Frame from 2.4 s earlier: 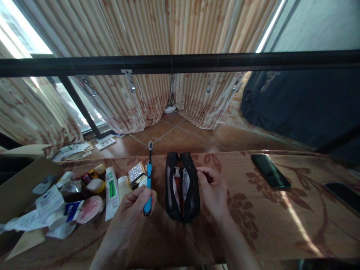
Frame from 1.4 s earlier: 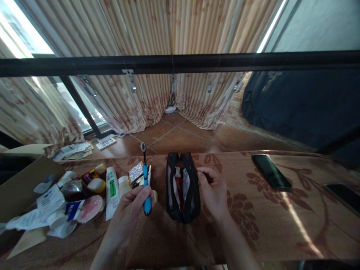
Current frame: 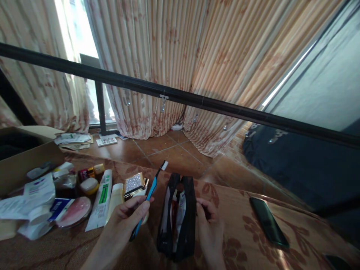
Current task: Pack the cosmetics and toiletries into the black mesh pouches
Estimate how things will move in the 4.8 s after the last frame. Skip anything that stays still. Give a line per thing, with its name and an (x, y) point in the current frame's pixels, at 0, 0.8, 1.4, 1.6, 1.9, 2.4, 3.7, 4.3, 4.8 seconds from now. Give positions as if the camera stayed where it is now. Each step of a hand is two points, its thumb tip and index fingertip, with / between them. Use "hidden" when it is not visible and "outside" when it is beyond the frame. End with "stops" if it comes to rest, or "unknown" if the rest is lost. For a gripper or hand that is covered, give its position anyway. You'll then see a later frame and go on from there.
blue and black toothbrush: (150, 196) (144, 201) (144, 202) (142, 201) (141, 199) (143, 195) (140, 197) (139, 200) (140, 204)
left hand: (152, 203)/(154, 201) (149, 204)/(149, 196) (150, 202)/(151, 203) (147, 202)/(151, 199) (145, 202)/(150, 198) (149, 201)/(152, 201) (144, 200)/(149, 199) (144, 200)/(149, 202) (145, 203)/(151, 201)
right hand: (198, 203)/(194, 202) (199, 203)/(197, 201) (196, 207)/(198, 198) (197, 208)/(197, 201) (198, 208)/(194, 203) (197, 208)/(193, 204) (197, 209)/(191, 204) (189, 214)/(186, 219) (192, 215)/(183, 214)

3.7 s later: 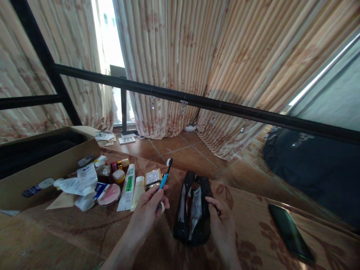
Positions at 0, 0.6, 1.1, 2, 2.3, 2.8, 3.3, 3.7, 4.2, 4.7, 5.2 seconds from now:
blue and black toothbrush: (161, 186) (161, 189) (162, 192) (168, 190) (170, 192) (170, 191) (168, 194) stops
left hand: (166, 188)/(169, 190) (165, 188)/(168, 192) (166, 191)/(170, 191) (175, 199)/(172, 195) (177, 201)/(173, 197) (176, 197)/(172, 198) (174, 195)/(172, 198) (173, 193)/(173, 198) (172, 193)/(172, 201) stops
right hand: (211, 204)/(204, 199) (203, 207)/(200, 212) (206, 210)/(197, 208) stops

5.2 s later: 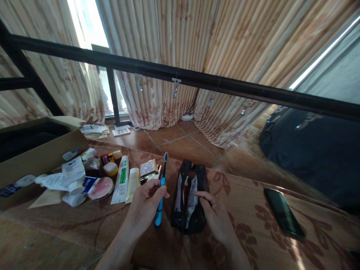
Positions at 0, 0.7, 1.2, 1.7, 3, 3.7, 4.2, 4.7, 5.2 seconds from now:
left hand: (168, 185)/(168, 194) (167, 185)/(167, 192) (167, 186)/(167, 192) (166, 186)/(167, 191) (168, 188)/(166, 188) (171, 191)/(166, 191) (169, 190)/(165, 192) (165, 186)/(165, 193) (163, 182)/(163, 186)

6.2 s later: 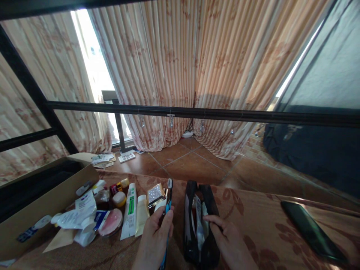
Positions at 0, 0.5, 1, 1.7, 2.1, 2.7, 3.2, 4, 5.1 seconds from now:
blue and black toothbrush: (167, 218) (168, 218) (168, 218) (170, 217) (170, 218) (171, 220) (172, 219) (176, 209) (172, 211)
left hand: (176, 208)/(176, 216) (176, 208)/(178, 216) (175, 206)/(178, 228) (174, 207)/(179, 212) (173, 207)/(179, 210) (174, 208)/(180, 210) (176, 208)/(179, 208) (184, 217)/(185, 213) (173, 211)/(178, 208)

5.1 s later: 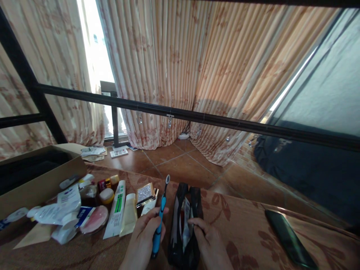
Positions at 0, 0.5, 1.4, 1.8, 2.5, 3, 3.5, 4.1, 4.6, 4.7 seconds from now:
blue and black toothbrush: (161, 213) (170, 213) (171, 214) (172, 214) (172, 211) (172, 217) (173, 222) (185, 225) stops
left hand: (162, 213)/(167, 210) (174, 218)/(174, 217) (176, 219)/(176, 219) (173, 219)/(173, 212) (176, 221)/(174, 211) (179, 220)/(176, 210) (183, 221)/(181, 214) (184, 215)/(180, 207) (183, 225)/(177, 213) (181, 226)/(177, 215)
right hand: (194, 224)/(186, 225) (194, 224)/(186, 226) (193, 223)/(187, 223) (190, 228)/(187, 222) (201, 227)/(194, 223) (203, 222)/(197, 218) (204, 221)/(199, 216) (204, 222)/(199, 217) (215, 220)/(210, 219) (213, 220)/(209, 222)

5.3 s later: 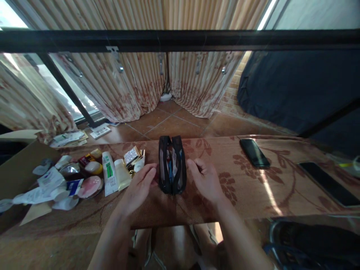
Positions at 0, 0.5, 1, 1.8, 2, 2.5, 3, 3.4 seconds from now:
left hand: (157, 170)/(161, 167) (160, 198)/(161, 198) (162, 194)/(162, 196) (159, 196)/(161, 199) (160, 196)/(161, 199) stops
right hand: (190, 162)/(196, 177) (176, 202)/(173, 199) (167, 196)/(169, 208) (163, 196)/(165, 205) (163, 197)/(165, 207) (164, 199)/(164, 208) (166, 194)/(164, 201) (164, 191)/(161, 198)

